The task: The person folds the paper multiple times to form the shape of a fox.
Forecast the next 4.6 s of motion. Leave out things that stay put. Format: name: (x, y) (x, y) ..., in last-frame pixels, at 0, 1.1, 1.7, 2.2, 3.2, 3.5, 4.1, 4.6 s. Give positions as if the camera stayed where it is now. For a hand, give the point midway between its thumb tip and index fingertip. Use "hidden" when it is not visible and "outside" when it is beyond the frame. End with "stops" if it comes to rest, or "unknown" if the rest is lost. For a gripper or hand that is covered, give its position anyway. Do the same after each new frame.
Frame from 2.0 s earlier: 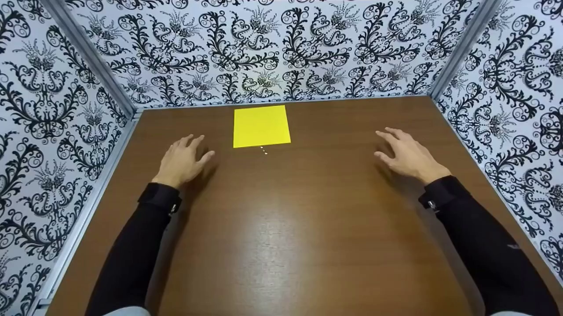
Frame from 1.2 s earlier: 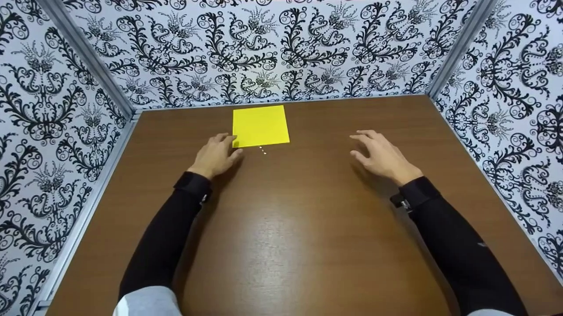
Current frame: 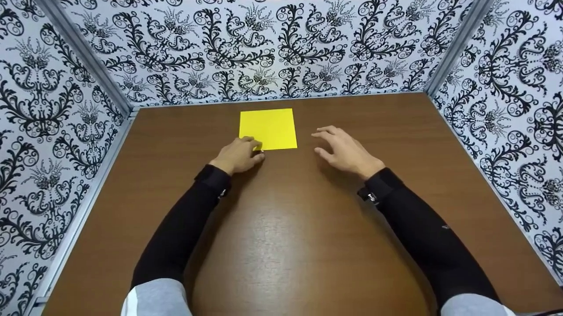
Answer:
yellow origami paper: (268, 129) (277, 139) (283, 147) (291, 156) (290, 164) (290, 169) stops
left hand: (264, 153) (273, 163) (274, 169) (276, 173) (281, 174) (285, 178) stops
right hand: (316, 145) (311, 150) (312, 156) (312, 164) (309, 178) (308, 182) (306, 188) (307, 190)

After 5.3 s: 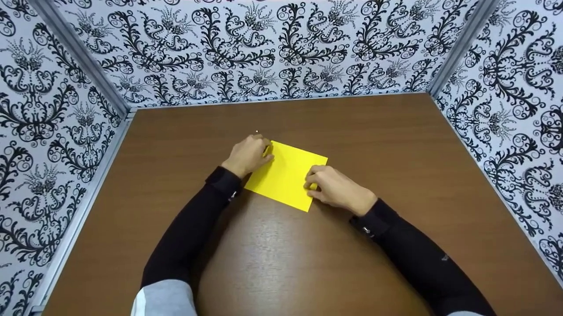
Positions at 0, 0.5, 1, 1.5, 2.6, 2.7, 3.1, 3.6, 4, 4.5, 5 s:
yellow origami paper: (288, 176) (288, 176) (288, 176) (288, 175) (288, 177) (288, 178) (292, 180) (296, 182) (299, 182) stops
left hand: (273, 155) (274, 149) (275, 150) (276, 148) (278, 155) (280, 158) (284, 169) (290, 181) (292, 188) (294, 192) (296, 198)

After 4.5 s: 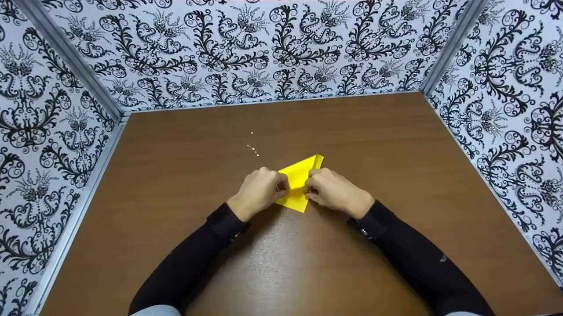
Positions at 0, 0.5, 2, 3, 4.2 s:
left hand: (289, 193) (292, 199) (287, 200) (291, 207) (292, 207)

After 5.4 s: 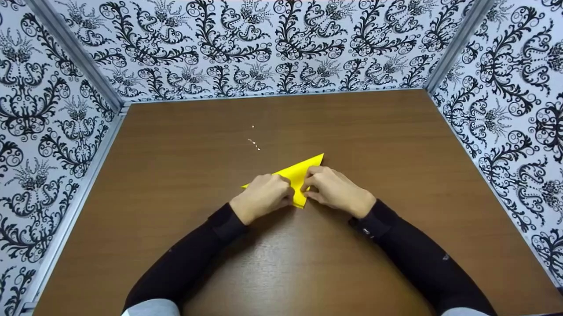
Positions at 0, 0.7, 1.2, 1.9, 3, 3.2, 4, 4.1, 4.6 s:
right hand: (305, 197) (305, 197) (305, 197) (305, 196) (307, 181) (306, 172) (290, 167) (288, 168) (288, 171)

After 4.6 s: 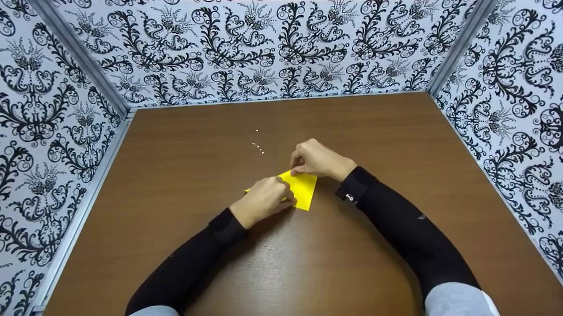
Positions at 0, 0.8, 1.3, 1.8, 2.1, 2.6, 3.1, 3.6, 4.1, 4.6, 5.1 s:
right hand: (292, 174) (290, 172) (289, 171) (291, 171) (292, 170) (297, 168) (304, 165) (312, 161) (322, 157) (327, 156) (327, 155)

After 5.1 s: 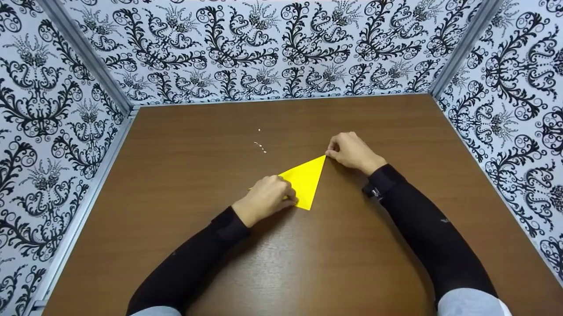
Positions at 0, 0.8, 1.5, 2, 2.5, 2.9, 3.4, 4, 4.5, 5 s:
left hand: (297, 205) (298, 206) (298, 206) (298, 206) (297, 204) (294, 191) (291, 177) (289, 178) (290, 179) (285, 180)
right hand: (329, 155) (312, 183) (308, 196) stops

